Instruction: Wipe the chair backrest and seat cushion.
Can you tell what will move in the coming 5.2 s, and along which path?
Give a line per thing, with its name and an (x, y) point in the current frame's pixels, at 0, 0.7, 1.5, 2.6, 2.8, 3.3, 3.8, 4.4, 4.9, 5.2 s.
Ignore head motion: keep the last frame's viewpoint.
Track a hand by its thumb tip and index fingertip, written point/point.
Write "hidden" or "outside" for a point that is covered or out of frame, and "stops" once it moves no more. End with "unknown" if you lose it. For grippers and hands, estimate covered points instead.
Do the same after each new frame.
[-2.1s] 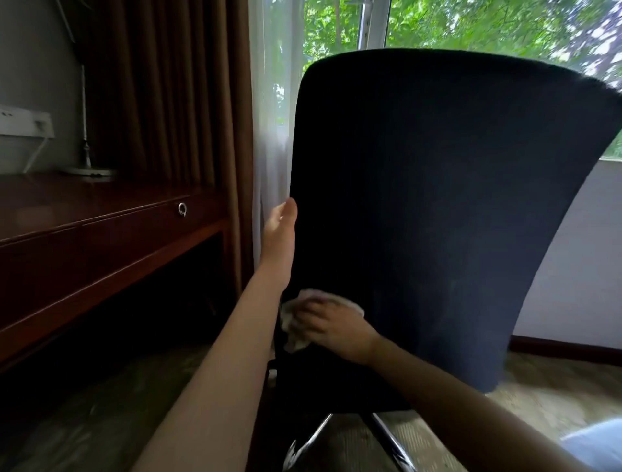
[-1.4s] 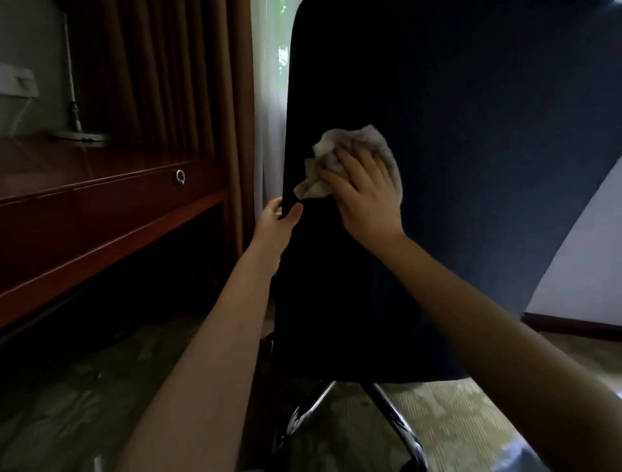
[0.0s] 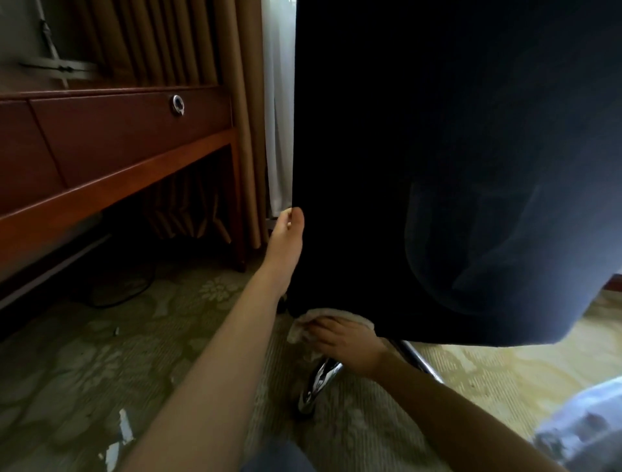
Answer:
pale cleaning cloth: (323, 324) (336, 233) (488, 101) (504, 73) outside (404, 206) (522, 15) (454, 127) (436, 157) (395, 237)
black swivel office chair: (437, 165) (445, 167) (484, 130) (505, 101) (504, 103) (517, 98) (512, 98) (518, 108) (516, 105) (518, 101)
left hand: (298, 212)/(314, 213) (303, 207)/(320, 214) (309, 207)/(301, 216) (343, 102)/(283, 105) (345, 100)/(284, 109) (345, 103)/(288, 113) (343, 103)/(291, 112) (343, 102)/(288, 110) (344, 104)/(290, 113) (346, 105)/(293, 114)
right hand: (328, 341)/(312, 329) (323, 260)/(311, 242) (479, 122)/(460, 108) (496, 104)/(478, 72) (559, 25)/outside (403, 219)/(386, 214) (505, 69)/(505, 22) (462, 143)/(434, 129) (422, 183)/(411, 156) (400, 253)/(384, 248)

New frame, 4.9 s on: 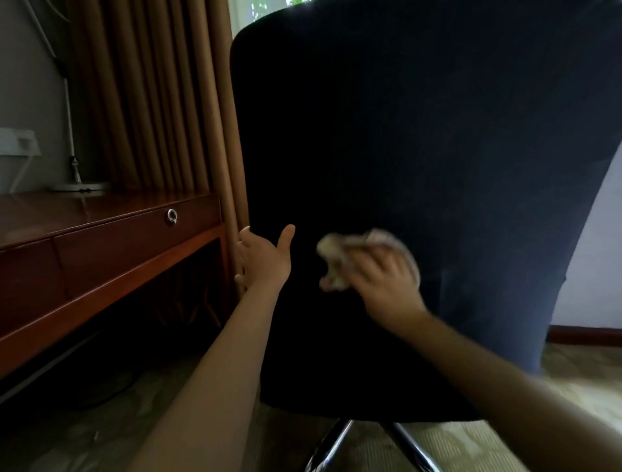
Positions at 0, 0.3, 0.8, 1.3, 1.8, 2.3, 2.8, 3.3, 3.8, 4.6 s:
pale cleaning cloth: (360, 255) (347, 318) (367, 160) (335, 376) (449, 91) (416, 205) (405, 182) (508, 167) outside (553, 198)
black swivel office chair: (413, 212) (414, 210) (408, 211) (406, 213) (405, 210) (412, 213) (411, 212) (397, 221) (392, 222) (384, 217)
left hand: (287, 221)/(251, 227) (288, 222)/(253, 227) (287, 221)/(252, 228) (287, 222)/(259, 228) (287, 224)/(259, 227) (297, 224)/(263, 231) (306, 226)/(268, 232) (279, 221)/(250, 229) (363, 136)/(315, 108) (422, 173)/(348, 110)
right hand: (354, 275)/(340, 255) (351, 333)/(339, 329) (367, 181)/(364, 141) (341, 393)/(322, 380) (447, 129)/(444, 95) (419, 217)/(418, 197) (394, 209)/(403, 168) (504, 199)/(502, 163) (613, 108)/outside (555, 221)/(554, 189)

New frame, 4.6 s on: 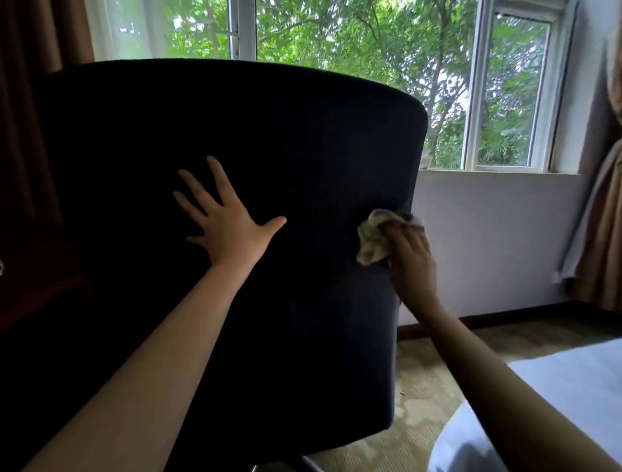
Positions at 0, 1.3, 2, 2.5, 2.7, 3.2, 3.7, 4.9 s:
pale cleaning cloth: (384, 234) (351, 330) (350, 258) (348, 397) (358, 272) (349, 368) (362, 224) (300, 278)
black swivel office chair: (253, 258) (258, 265) (259, 270) (259, 273) (259, 270) (257, 273) (258, 271) (259, 267)
left hand: (284, 216)/(207, 159) (265, 229)/(181, 195) (259, 231)/(177, 195) (255, 231)/(174, 196) (256, 232)/(176, 197) (257, 233)/(177, 197) (260, 238)/(182, 198) (262, 238)/(186, 200)
right hand: (387, 251)/(384, 226) (361, 342)/(351, 321) (356, 264)/(349, 247) (352, 403)/(344, 389) (368, 276)/(359, 261) (356, 378)/(347, 359) (374, 237)/(367, 214) (285, 299)/(301, 274)

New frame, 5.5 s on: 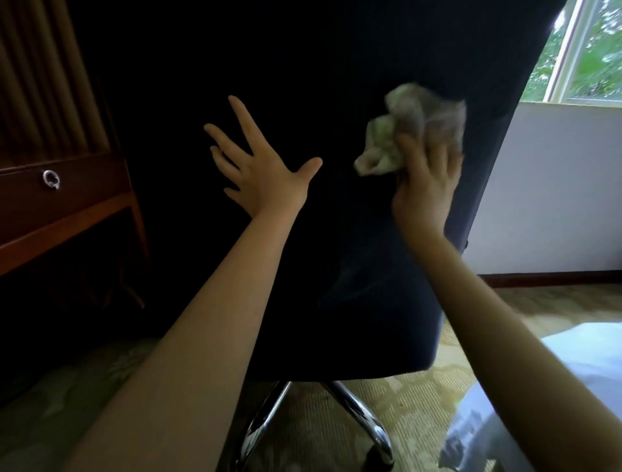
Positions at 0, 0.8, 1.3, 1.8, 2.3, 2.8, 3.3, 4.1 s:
pale cleaning cloth: (410, 128) (327, 304) (393, 204) (393, 193) (386, 260) (382, 305) (418, 231) (391, 226)
left hand: (316, 157)/(230, 99) (313, 157)/(228, 101) (313, 159)/(232, 106) (309, 158)/(228, 105) (310, 158)/(228, 107) (308, 158)/(226, 110) (306, 164)/(229, 120) (316, 168)/(239, 122)
right hand: (410, 167)/(406, 131) (329, 315)/(312, 301) (382, 233)/(389, 202) (394, 218)/(394, 193) (391, 277)/(383, 251) (379, 331)/(379, 297) (426, 247)/(417, 222) (386, 236)/(385, 215)

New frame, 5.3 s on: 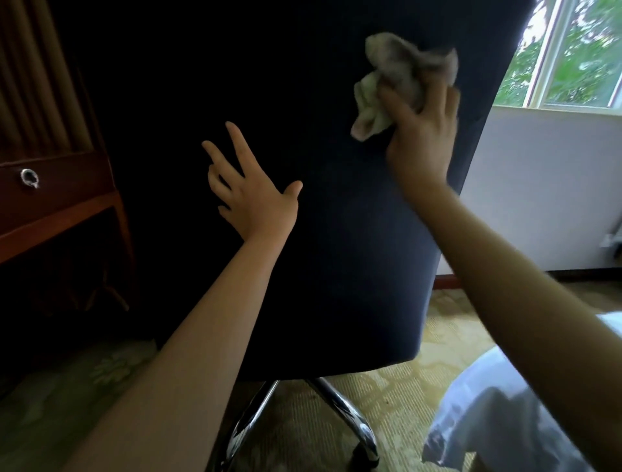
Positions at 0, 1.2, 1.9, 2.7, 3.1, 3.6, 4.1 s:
pale cleaning cloth: (398, 80) (423, 244) (405, 211) (409, 298) (268, 351) (379, 306) (377, 266)
black swivel office chair: (294, 193) (299, 183) (315, 190) (310, 216) (310, 224) (313, 234) (318, 224)
left hand: (295, 180)/(226, 126) (311, 174)/(271, 96) (246, 221)/(150, 206) (222, 248)/(180, 233) (228, 248)/(184, 239) (248, 249)/(199, 240) (251, 250)/(204, 244)
right hand: (397, 111)/(384, 82) (420, 260)/(416, 236) (395, 219)/(407, 200) (395, 312)/(400, 291) (267, 362)/(268, 336) (373, 317)/(380, 300) (366, 282)/(375, 259)

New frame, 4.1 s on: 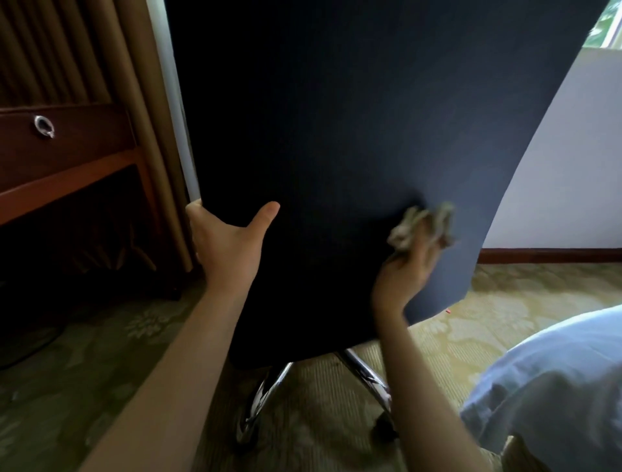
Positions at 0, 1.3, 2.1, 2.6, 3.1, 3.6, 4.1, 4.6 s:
pale cleaning cloth: (421, 230) (450, 193) (482, 138) (383, 106) (441, 206) outside (503, 86) (504, 74)
black swivel office chair: (358, 173) (372, 164) (383, 157) (386, 153) (401, 173) (399, 195) (410, 169) (372, 131)
left hand: (277, 203)/(223, 195) (286, 192)/(249, 205) (261, 190)/(268, 213) (254, 199)/(274, 214) (318, 201)/(325, 221) (427, 216)/(395, 224) (378, 228)/(361, 213) (242, 221)/(238, 197)
right hand: (406, 248)/(418, 222) (435, 211)/(445, 188) (489, 136)/(495, 122) (372, 142)/(386, 94) (433, 203)/(445, 191) outside (481, 103)/(490, 81) (473, 102)/(498, 63)

